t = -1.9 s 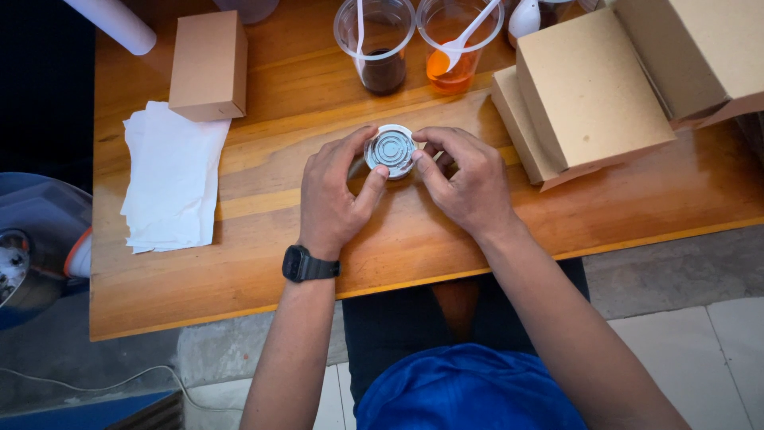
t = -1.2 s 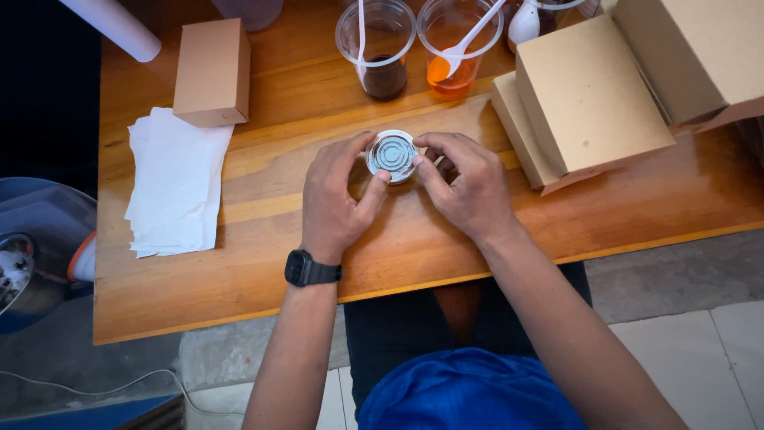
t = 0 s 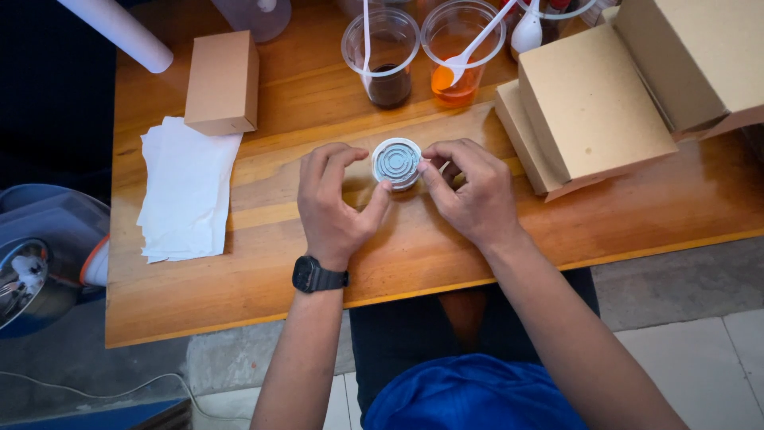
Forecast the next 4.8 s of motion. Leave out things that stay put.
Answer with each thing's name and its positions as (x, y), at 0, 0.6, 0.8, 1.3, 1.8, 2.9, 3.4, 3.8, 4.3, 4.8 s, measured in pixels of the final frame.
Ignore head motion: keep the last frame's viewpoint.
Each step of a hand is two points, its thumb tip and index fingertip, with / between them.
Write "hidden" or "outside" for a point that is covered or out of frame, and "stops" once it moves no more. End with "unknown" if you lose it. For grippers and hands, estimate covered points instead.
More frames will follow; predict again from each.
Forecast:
left hand: (387, 178)/(368, 155) (404, 190)/(378, 133) (404, 191)/(378, 134) (392, 181)/(383, 144) (380, 172)/(383, 143) (390, 183)/(380, 146) (380, 173)/(373, 150) (376, 171)/(374, 152) (400, 188)/(388, 151) (410, 192)/(388, 152)

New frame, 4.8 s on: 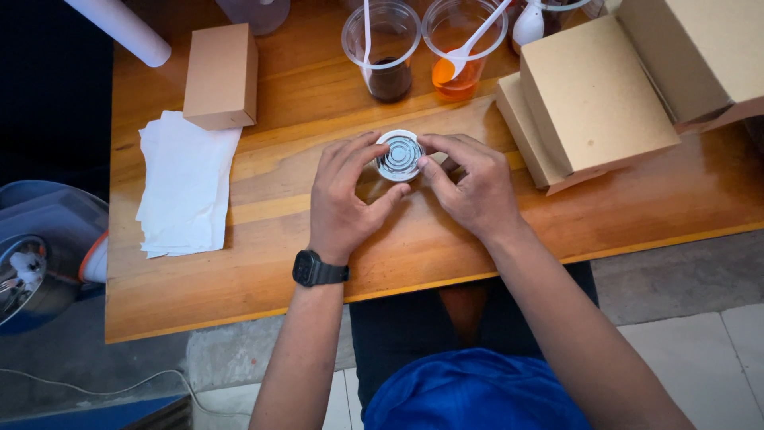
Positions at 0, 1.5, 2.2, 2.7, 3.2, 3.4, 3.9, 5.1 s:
left hand: (411, 185)/(389, 145) (383, 169)/(379, 161) (373, 160)/(370, 158) (372, 161)/(371, 162) (373, 161)/(376, 155) (374, 162)/(377, 152) (374, 164)/(384, 136) (392, 176)/(379, 160)
right hand: (424, 157)/(415, 138) (427, 154)/(428, 150) (430, 161)/(426, 140) (429, 159)/(428, 154) (428, 158)/(426, 151) (427, 156)/(425, 148) (428, 155)/(418, 136) (427, 158)/(433, 156)

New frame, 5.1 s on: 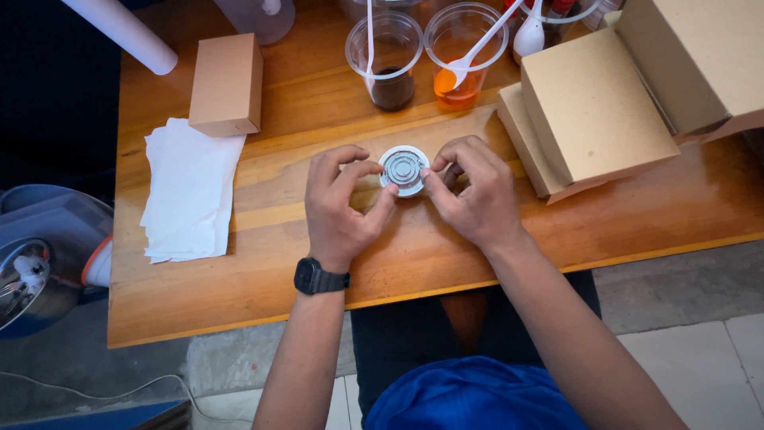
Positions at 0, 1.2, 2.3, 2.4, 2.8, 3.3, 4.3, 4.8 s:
left hand: (393, 184)/(381, 169) (386, 176)/(380, 166) (386, 184)/(393, 149) (385, 184)/(394, 147) (374, 176)/(382, 145) (385, 179)/(381, 168) (386, 187)/(396, 141) (390, 186)/(388, 157)
right hand: (428, 167)/(434, 165) (429, 172)/(428, 164) (429, 175)/(415, 148) (428, 175)/(413, 147) (438, 168)/(425, 142) (431, 176)/(429, 162) (432, 177)/(407, 140) (424, 178)/(423, 147)

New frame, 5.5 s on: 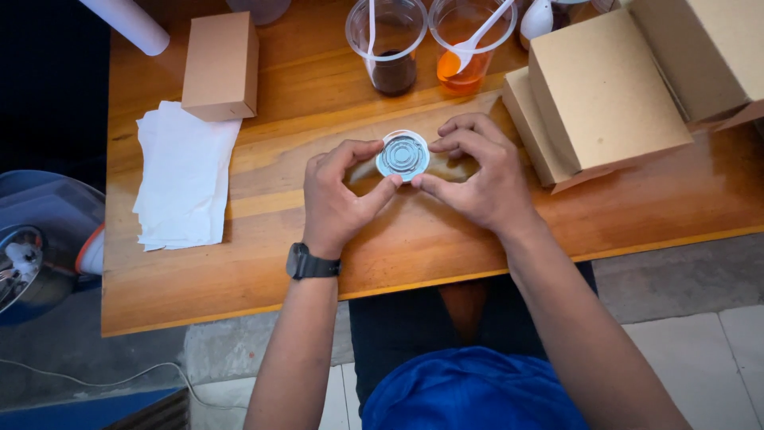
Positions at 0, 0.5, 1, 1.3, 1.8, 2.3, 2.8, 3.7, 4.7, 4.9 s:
left hand: (402, 180)/(383, 147) (384, 165)/(383, 147) (399, 174)/(383, 147) (384, 161)/(382, 147) (385, 158)/(377, 154) (387, 162)/(381, 151) (409, 194)/(365, 133) (387, 178)/(382, 134) (395, 174)/(401, 161) (404, 184)/(405, 160)
right hand: (413, 179)/(431, 150) (432, 157)/(432, 147) (415, 170)/(424, 135) (429, 152)/(427, 137) (427, 160)/(420, 138) (425, 169)/(402, 132) (414, 179)/(384, 147) (421, 163)/(418, 129) (426, 157)/(415, 146) (453, 146)/(443, 122)

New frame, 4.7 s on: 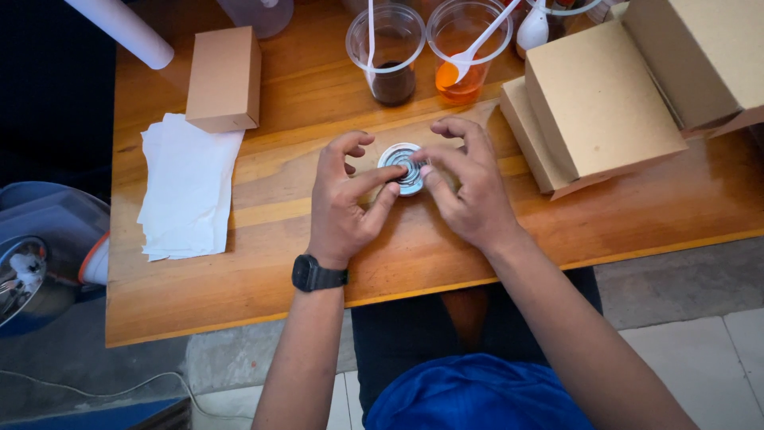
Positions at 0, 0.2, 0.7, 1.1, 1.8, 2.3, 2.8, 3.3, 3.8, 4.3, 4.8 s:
left hand: (395, 184)/(401, 171) (404, 193)/(404, 170) (401, 188)/(403, 164) (380, 171)/(370, 167) (396, 186)/(391, 144) (395, 183)/(393, 143) (378, 166)/(393, 141) (378, 163)/(384, 154) (376, 166)/(396, 144) (377, 166)/(397, 142) (356, 151)/(344, 111)
right hand: (425, 167)/(414, 156) (452, 156)/(441, 132) (434, 161)/(422, 147) (431, 166)/(429, 155) (422, 188)/(415, 142) (417, 185)/(412, 142) (427, 163)/(413, 140) (425, 160)/(418, 142) (428, 157)/(412, 137) (425, 158)/(422, 146) (417, 170)/(415, 124)

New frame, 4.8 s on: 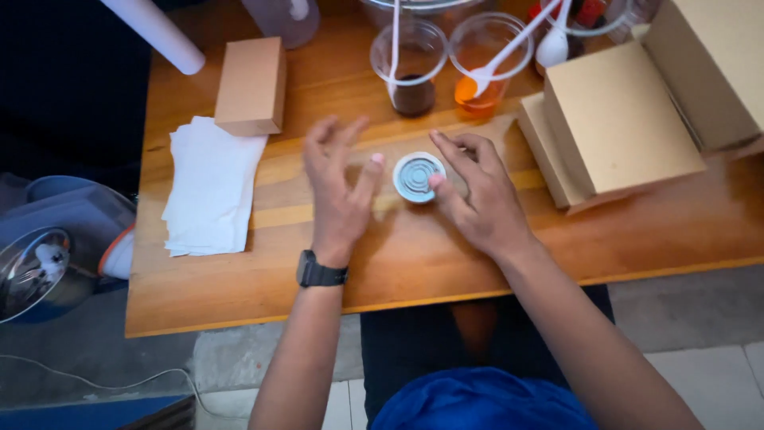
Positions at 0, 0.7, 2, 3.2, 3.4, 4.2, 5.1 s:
small brown cardboard box: (251, 86) (244, 87) (333, 228) (316, 227) (313, 228) (320, 214) (326, 218)
left hand: (375, 158)/(366, 120) (256, 116)/(218, 94) (349, 265)/(310, 223) (327, 245)/(269, 190) (335, 254)/(262, 189) (342, 267)/(259, 211) (353, 278)/(235, 208)
right hand: (434, 178)/(434, 135) (422, 198)/(424, 173) (359, 240)/(330, 241) (328, 236)/(286, 233) (321, 247)/(290, 235) (293, 127)/(303, 142) (293, 156)/(302, 146)

